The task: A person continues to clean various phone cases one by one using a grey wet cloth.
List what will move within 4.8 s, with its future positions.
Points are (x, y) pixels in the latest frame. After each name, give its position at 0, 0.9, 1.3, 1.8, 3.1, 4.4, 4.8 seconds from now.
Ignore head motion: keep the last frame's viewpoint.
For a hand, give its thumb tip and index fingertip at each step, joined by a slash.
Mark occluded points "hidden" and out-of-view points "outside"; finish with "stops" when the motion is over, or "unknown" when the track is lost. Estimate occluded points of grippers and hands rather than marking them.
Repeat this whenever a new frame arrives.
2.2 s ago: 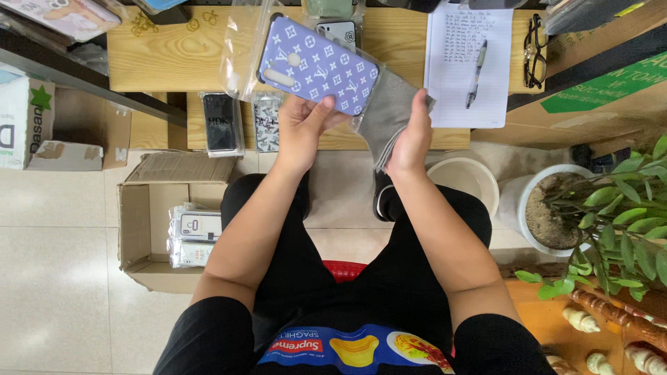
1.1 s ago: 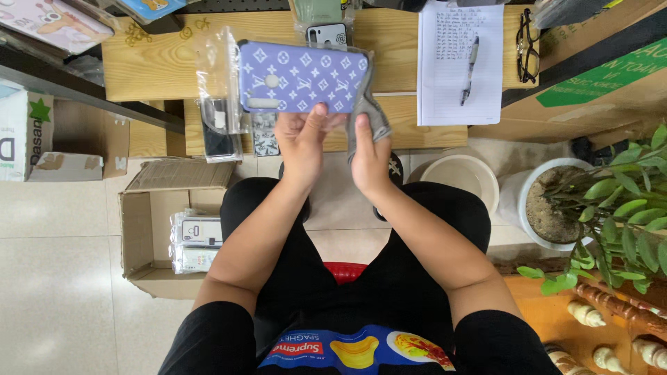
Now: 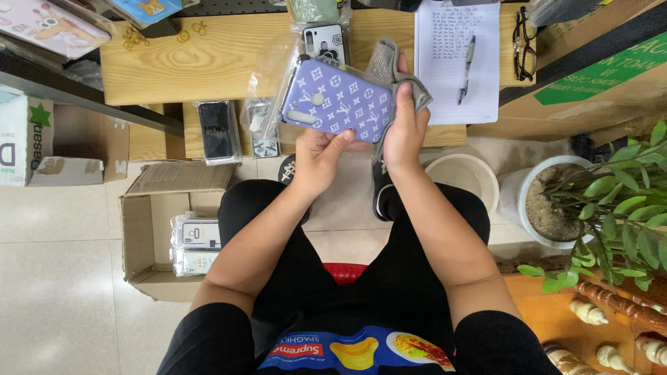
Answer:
purple patterned phone case in clear bag: (339, 99) (349, 115) (357, 121) (320, 82) (324, 84) (328, 83) (288, 77)
grey cloth: (396, 83) (385, 106) (406, 91) (327, 124) (325, 128) (327, 126) (309, 150)
left hand: (351, 137)/(355, 135) (342, 145)/(349, 138) (346, 144)/(354, 134) (288, 103)/(329, 89) (287, 104)/(333, 97) (289, 111)/(316, 99) (252, 96)/(275, 76)
right hand: (406, 89)/(404, 62) (371, 114)/(375, 75) (413, 86)/(411, 59) (308, 176)/(293, 129) (309, 173)/(301, 128) (311, 173)/(297, 136) (313, 183)/(287, 162)

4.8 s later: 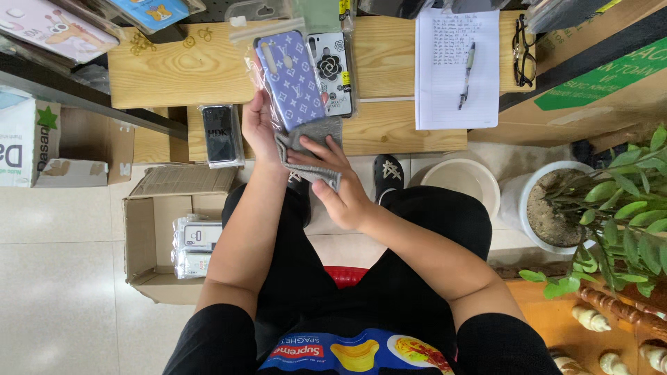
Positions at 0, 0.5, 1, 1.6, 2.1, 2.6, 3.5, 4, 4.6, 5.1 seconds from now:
purple patterned phone case in clear bag: (291, 81) (348, 128) (334, 116) (308, 82) (307, 70) (332, 143) (300, 99) (337, 125) (317, 102) (350, 138)
grey cloth: (311, 152) (373, 86) (342, 113) (334, 127) (360, 139) (394, 110) (338, 123) (366, 106) (344, 117) (378, 96)
left hand: (255, 99)/(278, 80) (346, 138)/(338, 83) (301, 99)/(334, 99) (239, 78)/(263, 62) (231, 83)/(245, 60) (302, 119)/(346, 118) (302, 109)/(294, 80) (338, 135)/(335, 101) (324, 116)/(315, 95) (359, 147)/(357, 129)
right hand: (314, 185)/(289, 164) (377, 129)/(364, 86) (318, 167)/(304, 138) (315, 168)/(313, 152) (387, 105)/(385, 112) (373, 111)/(373, 111) (322, 151)/(329, 110) (359, 124)/(369, 85) (351, 151)/(330, 109) (384, 122)/(378, 74)

